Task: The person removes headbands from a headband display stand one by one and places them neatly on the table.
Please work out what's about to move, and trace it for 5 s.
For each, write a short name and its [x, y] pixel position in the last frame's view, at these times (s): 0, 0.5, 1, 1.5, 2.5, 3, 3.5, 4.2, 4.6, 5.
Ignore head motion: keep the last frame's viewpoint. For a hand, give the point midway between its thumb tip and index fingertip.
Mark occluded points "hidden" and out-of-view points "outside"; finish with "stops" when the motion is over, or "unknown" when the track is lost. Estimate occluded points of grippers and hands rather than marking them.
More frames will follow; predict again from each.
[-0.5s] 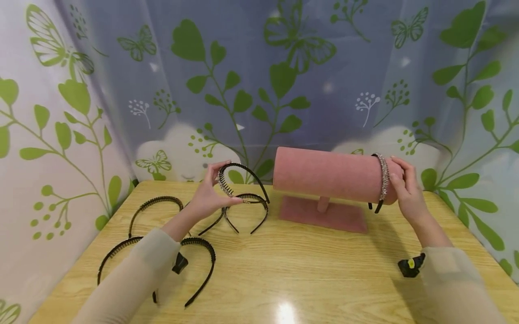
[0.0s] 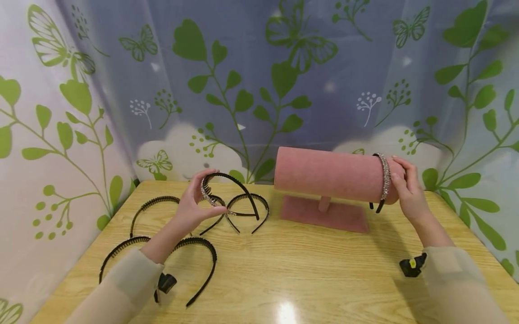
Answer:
black rhinestone headband: [227, 193] [230, 200] [229, 225] [245, 246] [254, 270] [253, 269] [251, 273] [246, 270] stops
left hand: [224, 187] [223, 196] [235, 207] [262, 233] [278, 262] [275, 241] [267, 242] [247, 238] [245, 236] [260, 221]

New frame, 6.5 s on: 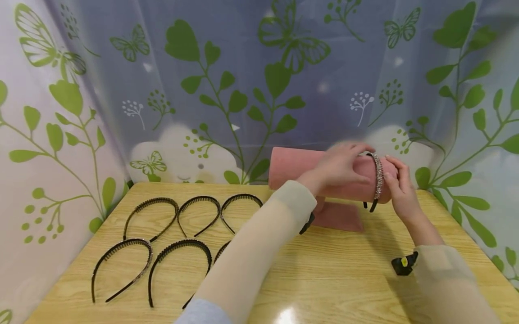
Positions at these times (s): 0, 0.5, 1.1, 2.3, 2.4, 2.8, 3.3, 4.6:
black rhinestone headband: [377, 180] [377, 181] [366, 178] [307, 173] [309, 173] [313, 172] [311, 173] [283, 169]
left hand: [367, 166] [376, 171] [363, 172] [305, 167] [305, 167] [314, 160] [312, 166] [284, 162]

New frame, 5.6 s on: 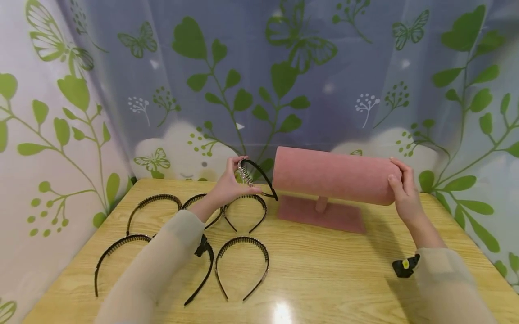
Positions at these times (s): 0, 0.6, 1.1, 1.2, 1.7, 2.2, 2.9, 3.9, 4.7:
black rhinestone headband: [256, 179] [256, 196] [280, 218] [286, 224] [307, 253] [312, 262] [312, 271] [315, 277] [303, 265]
left hand: [254, 172] [251, 189] [282, 205] [288, 210] [321, 245] [329, 260] [333, 271] [312, 251] [288, 243]

